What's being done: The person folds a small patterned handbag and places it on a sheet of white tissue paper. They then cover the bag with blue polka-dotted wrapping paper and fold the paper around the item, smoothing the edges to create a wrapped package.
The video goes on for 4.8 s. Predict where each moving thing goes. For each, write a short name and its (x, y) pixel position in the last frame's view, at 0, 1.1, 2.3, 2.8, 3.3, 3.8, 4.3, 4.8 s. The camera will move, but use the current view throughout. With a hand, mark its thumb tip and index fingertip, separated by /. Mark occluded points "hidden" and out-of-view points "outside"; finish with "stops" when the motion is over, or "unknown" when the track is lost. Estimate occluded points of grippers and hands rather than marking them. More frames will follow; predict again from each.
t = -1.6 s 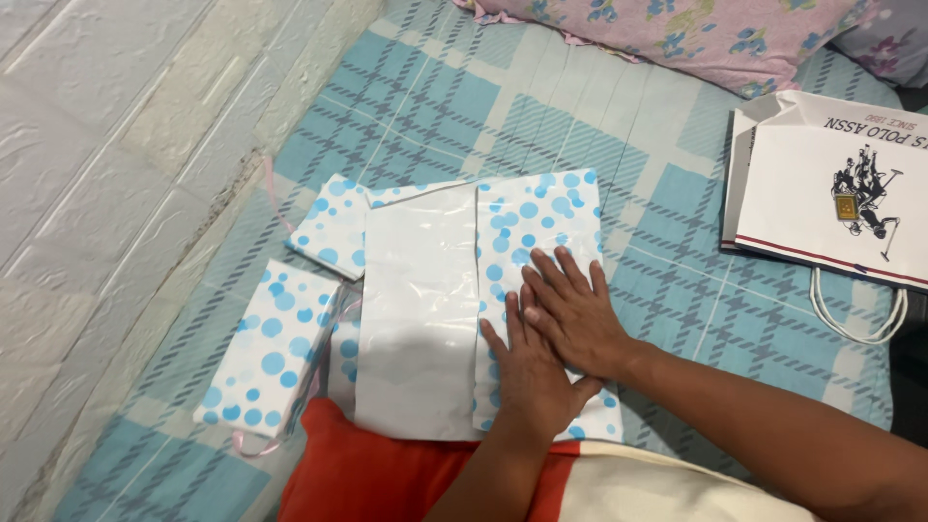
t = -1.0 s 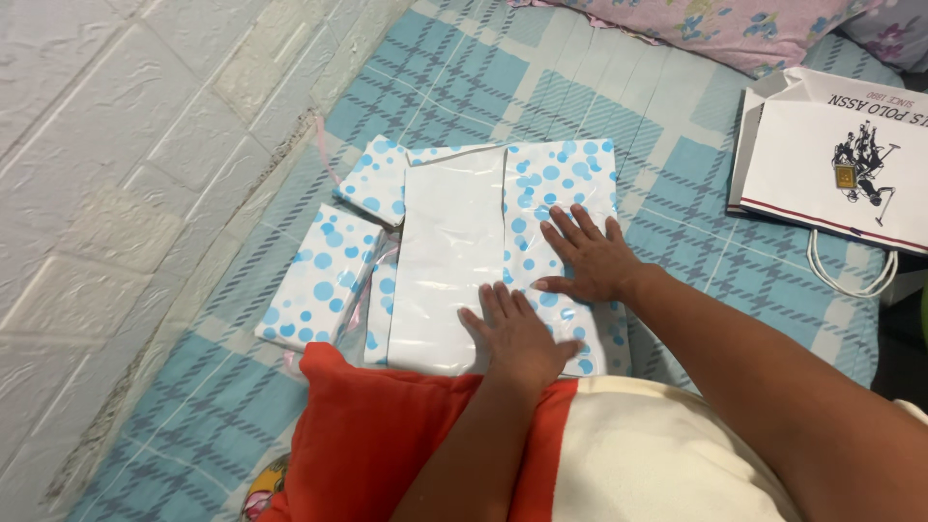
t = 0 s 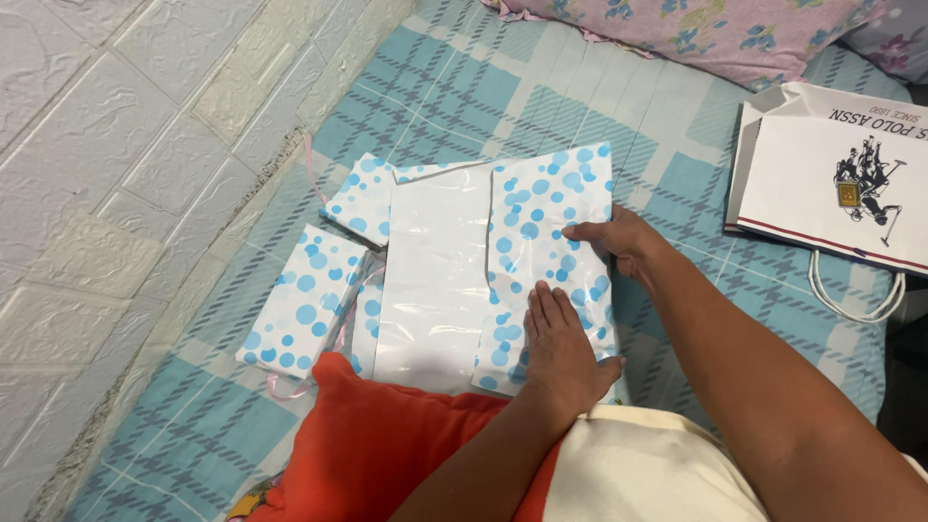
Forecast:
large blue polka-dot wrapping paper sheet: (496, 273) (569, 242) stops
left hand: (621, 362)/(553, 290) (564, 345)/(586, 273) (558, 303)/(548, 262) (518, 271)/(492, 242) (595, 299)/(583, 257) (616, 314)/(595, 261) (625, 327)/(598, 263) (627, 324)/(599, 261)
right hand: (567, 233)/(575, 221) (574, 327)/(562, 375) (556, 306)/(555, 262) (559, 307)/(560, 265) (568, 312)/(565, 264) (605, 266)/(623, 234) (623, 219)/(655, 184) (648, 181)/(668, 152)

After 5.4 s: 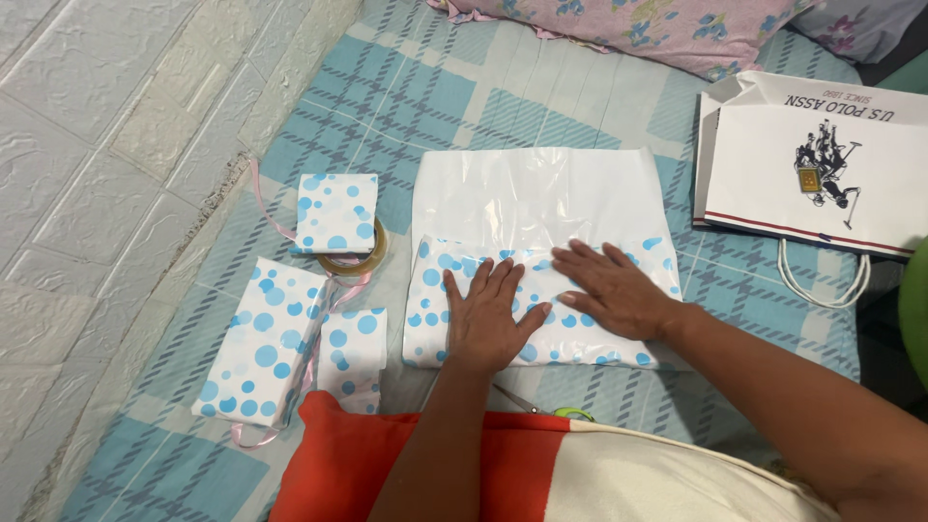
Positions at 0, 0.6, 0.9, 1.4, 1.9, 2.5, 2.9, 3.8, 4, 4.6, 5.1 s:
large blue polka-dot wrapping paper sheet: (542, 258) (545, 258) (537, 261) (538, 259) (538, 256) (535, 253) (534, 246) (543, 223) stops
left hand: (546, 307)/(516, 269) (525, 305)/(496, 266) (514, 396)/(518, 280) (508, 391)/(522, 278) (466, 371)/(499, 273) (477, 352)/(484, 274) (485, 327)/(486, 270) (501, 272)/(464, 228) (475, 249)/(424, 222) (534, 241)/(531, 196) (545, 265)/(526, 208)
right hand: (563, 298)/(555, 261) (582, 300)/(574, 265) (574, 302)/(570, 260) (600, 382)/(544, 285) (606, 365)/(545, 281) (621, 334)/(568, 271) (621, 302)/(575, 273) (587, 234)/(586, 194) (577, 221)/(583, 184) (535, 221)/(539, 187) (535, 232)/(542, 191)

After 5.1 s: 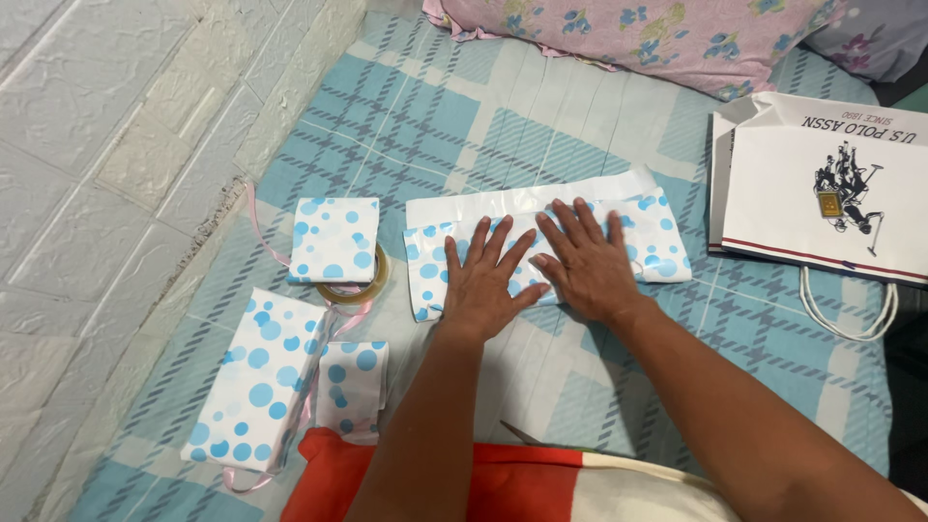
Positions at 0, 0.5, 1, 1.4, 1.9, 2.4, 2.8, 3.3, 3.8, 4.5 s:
left hand: (550, 293)/(530, 235) (550, 318)/(526, 233) (531, 335)/(525, 236) (523, 330)/(518, 245) (399, 313)/(383, 267) (402, 315)/(394, 292) (472, 267)/(476, 233) (550, 333)/(513, 229) (547, 315)/(544, 235) (522, 267)/(549, 218)
right hand: (539, 260)/(546, 217) (660, 254)/(671, 258) (648, 228)/(678, 199) (527, 276)/(529, 226) (527, 274)/(531, 225) (527, 275)/(531, 227) (526, 278)/(531, 228) (541, 268)/(559, 214) (580, 259)/(605, 215) (706, 140)/(697, 143)

